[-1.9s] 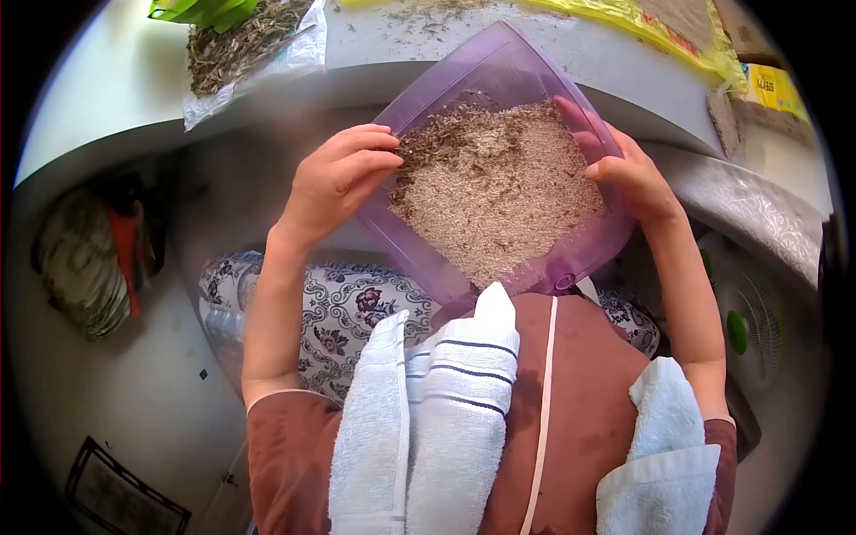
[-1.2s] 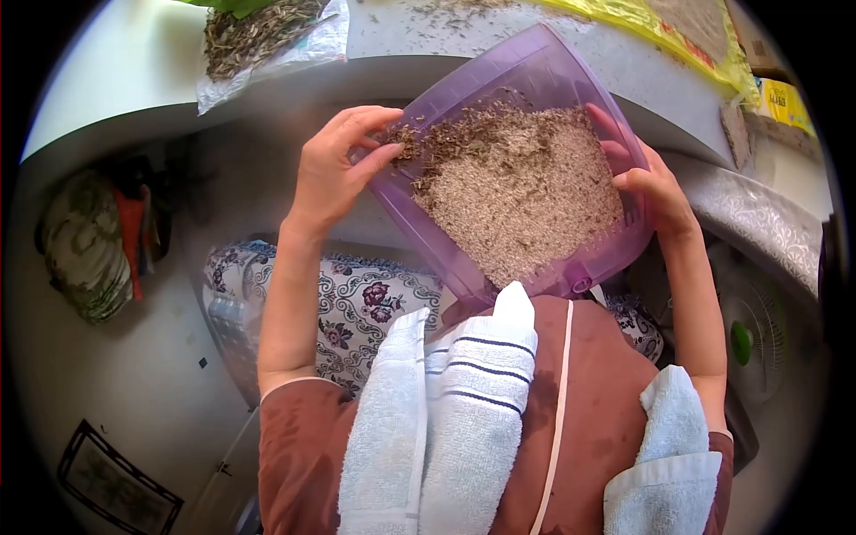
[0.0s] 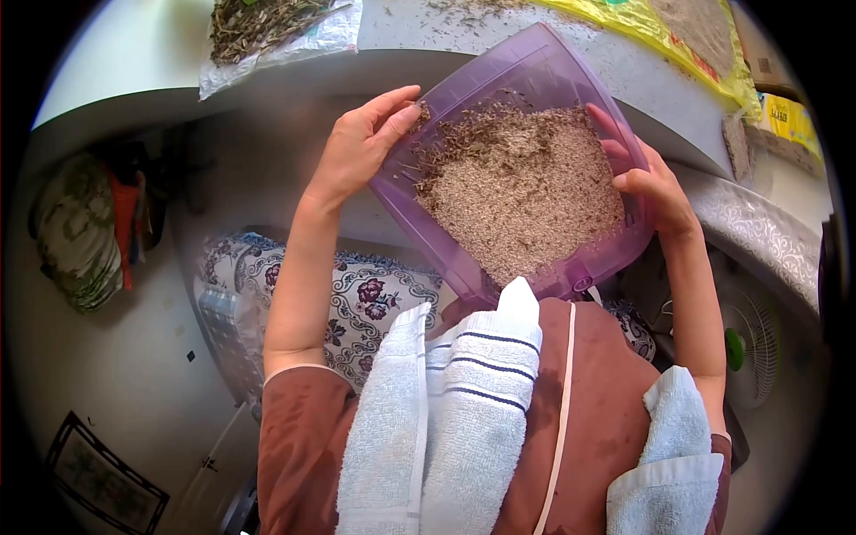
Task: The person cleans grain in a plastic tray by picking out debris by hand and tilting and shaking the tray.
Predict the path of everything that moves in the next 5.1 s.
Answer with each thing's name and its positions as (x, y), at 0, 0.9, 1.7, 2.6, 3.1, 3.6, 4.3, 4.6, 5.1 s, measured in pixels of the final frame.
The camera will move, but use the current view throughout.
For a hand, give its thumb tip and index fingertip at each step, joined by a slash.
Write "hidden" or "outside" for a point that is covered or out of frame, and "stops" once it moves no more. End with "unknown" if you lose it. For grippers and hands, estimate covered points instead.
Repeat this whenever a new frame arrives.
left hand: (422, 120)/(416, 85) (405, 96)/(428, 93) (383, 130)/(392, 122) (416, 126)/(402, 88) (425, 174)/(401, 92) (409, 142)/(401, 99) (418, 115)/(423, 103) (402, 102)/(422, 98) (401, 133)/(399, 116)

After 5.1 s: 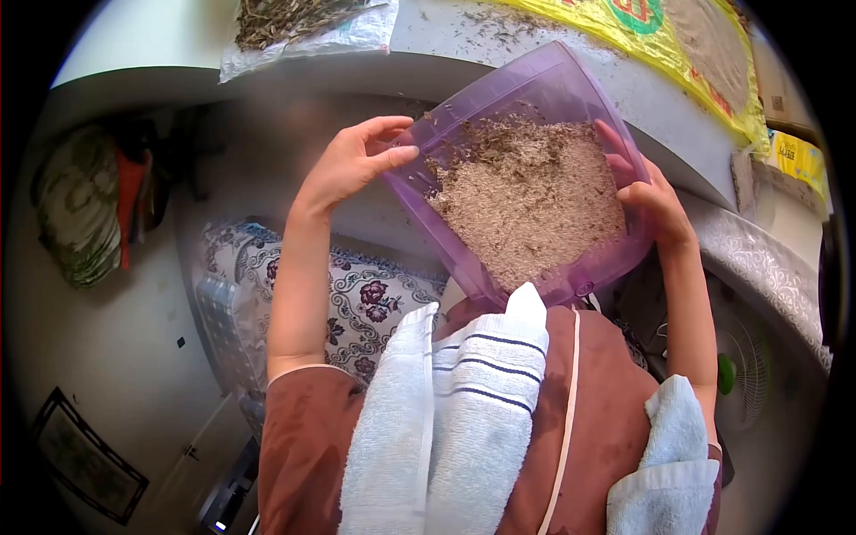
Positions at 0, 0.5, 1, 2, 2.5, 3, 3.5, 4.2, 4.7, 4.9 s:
purple plastic tray with grain: (524, 179) (530, 179) (537, 178) (537, 178) (528, 170) (493, 162) (531, 170) (546, 165) (545, 163) (559, 169)
left hand: (407, 138)/(407, 124) (405, 100)/(404, 79) (481, 155)/(495, 143) (477, 144)/(486, 132) (345, 118)/(344, 103) (366, 161)/(407, 134) (437, 126)/(461, 118) (441, 130)/(458, 125) (436, 122)/(455, 116) (475, 126)/(485, 117)
right hand: (628, 196)/(599, 128) (632, 200)/(602, 135) (634, 201)/(607, 135) (631, 208)/(607, 142) (632, 209)/(612, 139) (585, 224)/(599, 147) (606, 199)/(602, 154) (608, 205)/(617, 157) (599, 209)/(617, 159) (623, 200)/(619, 161)

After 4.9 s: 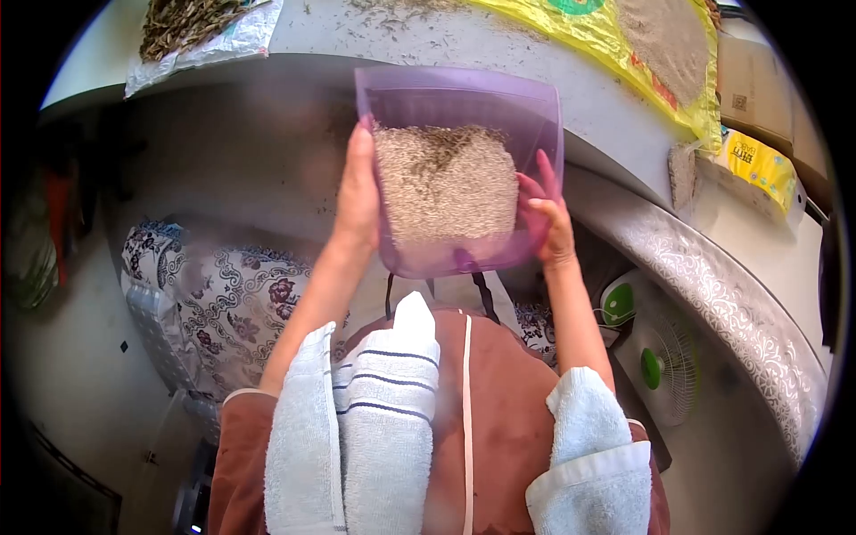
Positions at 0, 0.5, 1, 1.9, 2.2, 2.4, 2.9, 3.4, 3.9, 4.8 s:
purple plastic tray with grain: (460, 171) (464, 172) (480, 170) (461, 168) (466, 176) (452, 172) (440, 173) stops
left hand: (360, 134)/(378, 115) (373, 138)/(388, 119) (384, 139)/(404, 116) (350, 140)/(369, 125) (372, 149)/(391, 127) (343, 153)/(360, 135) (326, 142)/(353, 127) (321, 142)/(346, 129) (327, 145)/(356, 133) (330, 177)/(346, 151)
right hand: (534, 205)/(537, 156) (544, 199)/(540, 152) (559, 203)/(557, 151) (534, 200)/(543, 149) (543, 199)/(540, 152) (522, 207)/(535, 154) (500, 221)/(524, 161) (489, 223)/(516, 164) (488, 222)/(513, 166) (530, 201)/(513, 152)

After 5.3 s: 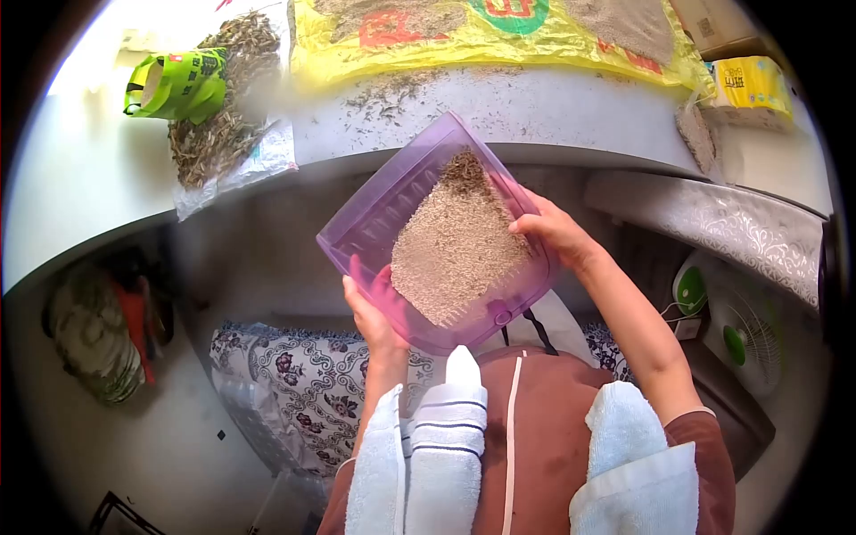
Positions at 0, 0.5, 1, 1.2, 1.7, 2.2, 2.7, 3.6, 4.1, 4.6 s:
purple plastic tray with grain: (444, 238) (457, 217) (433, 228) (436, 228) (452, 236) (458, 234) (462, 255) (442, 334) (444, 326) (466, 312)
left hand: (346, 276)/(362, 252) (354, 264)/(367, 238) (338, 289)/(351, 263) (336, 282)/(350, 259) (367, 284)/(378, 261) (406, 312)/(406, 284) (269, 368)/(266, 340) (308, 317)/(309, 309) (271, 299)/(252, 260) (288, 272)/(301, 234)
right hand: (517, 227)/(495, 181) (540, 201)/(505, 157) (514, 208)/(481, 160) (514, 207)/(483, 160) (535, 210)/(497, 165) (612, 221)/(567, 189) (610, 251)/(573, 229) (574, 332)/(542, 292) (581, 326)/(545, 283) (594, 311)/(559, 271)

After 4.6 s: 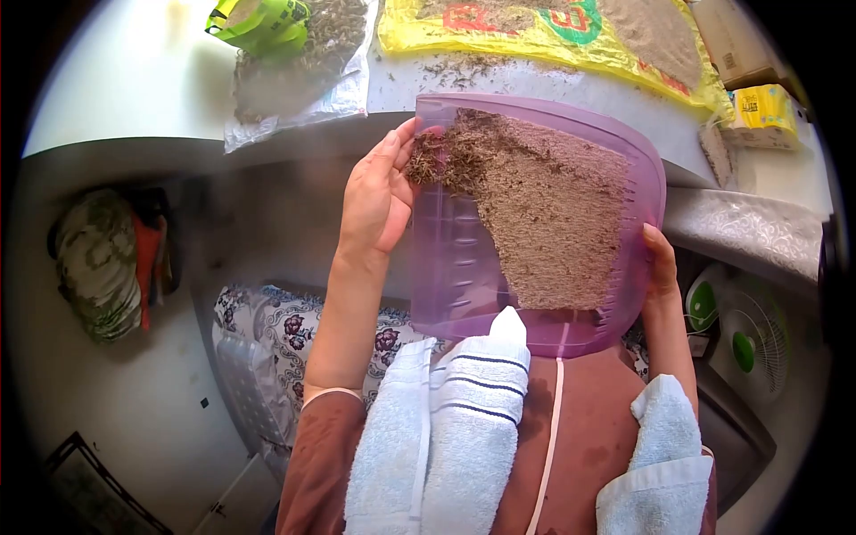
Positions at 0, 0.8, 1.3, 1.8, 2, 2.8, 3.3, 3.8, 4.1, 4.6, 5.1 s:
left hand: (399, 136)/(414, 115) (434, 147)/(444, 129) (453, 163)/(446, 134) (448, 150)/(441, 134) (433, 156)/(400, 141) (486, 197)/(492, 170) (461, 209)/(446, 173) (453, 205)/(422, 164) (459, 208)/(433, 167) (433, 195)/(425, 172) (437, 198)/(399, 172)

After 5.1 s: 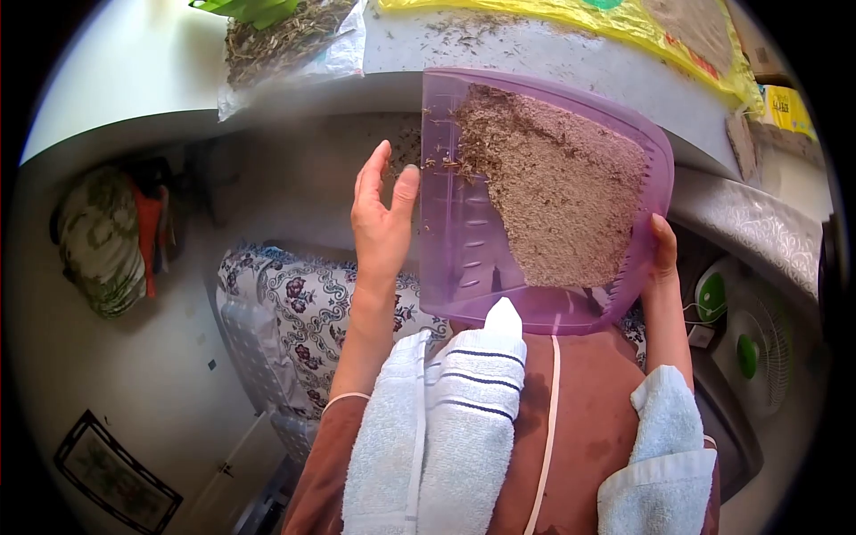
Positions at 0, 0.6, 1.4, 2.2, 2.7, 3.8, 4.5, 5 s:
left hand: (424, 174)/(385, 143) (399, 160)/(377, 141) (527, 139)/(532, 126) (502, 127)/(502, 105) (486, 136)/(492, 120) (468, 187)/(478, 174) (493, 182)/(500, 163) (425, 185)/(410, 163)

